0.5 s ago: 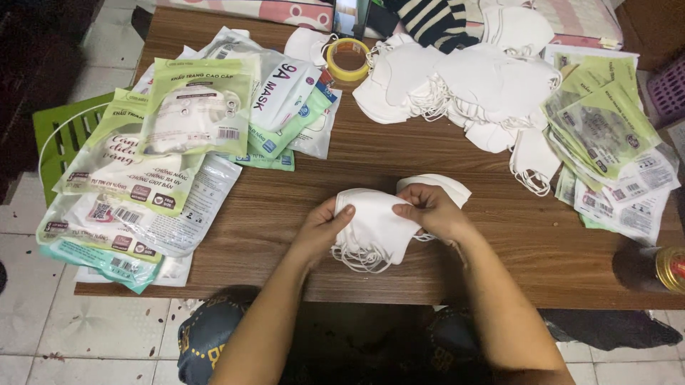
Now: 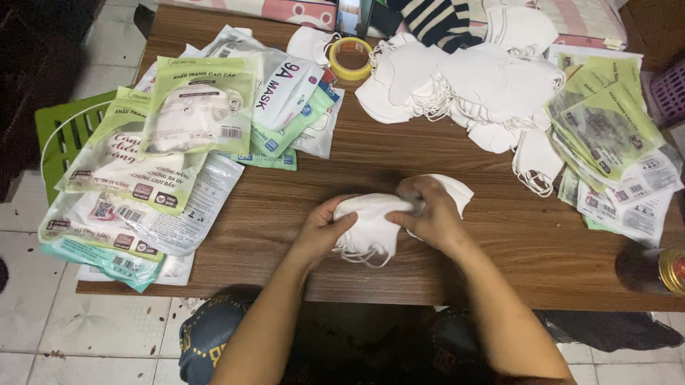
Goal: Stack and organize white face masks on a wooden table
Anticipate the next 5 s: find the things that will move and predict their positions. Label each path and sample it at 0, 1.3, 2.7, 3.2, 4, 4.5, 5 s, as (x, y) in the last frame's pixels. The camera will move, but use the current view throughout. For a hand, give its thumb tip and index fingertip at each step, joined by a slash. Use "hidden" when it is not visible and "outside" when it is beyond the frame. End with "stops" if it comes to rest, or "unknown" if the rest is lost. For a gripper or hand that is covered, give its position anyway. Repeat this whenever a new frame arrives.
stack of white face masks: (369, 224) (355, 212) (369, 228) (365, 226) (353, 236) (347, 244) (348, 244)
left hand: (358, 214)/(360, 199) (341, 210)/(332, 187) (366, 227)/(362, 197) (363, 225)/(358, 197) (326, 193)/(346, 205) (331, 192)/(350, 206) (334, 191)/(352, 205)
right hand: (391, 219)/(401, 192) (438, 193)/(441, 182) (381, 207)/(388, 199) (374, 229)/(380, 187) (349, 244)/(356, 229) (370, 235)/(366, 224) (367, 235)/(366, 217)

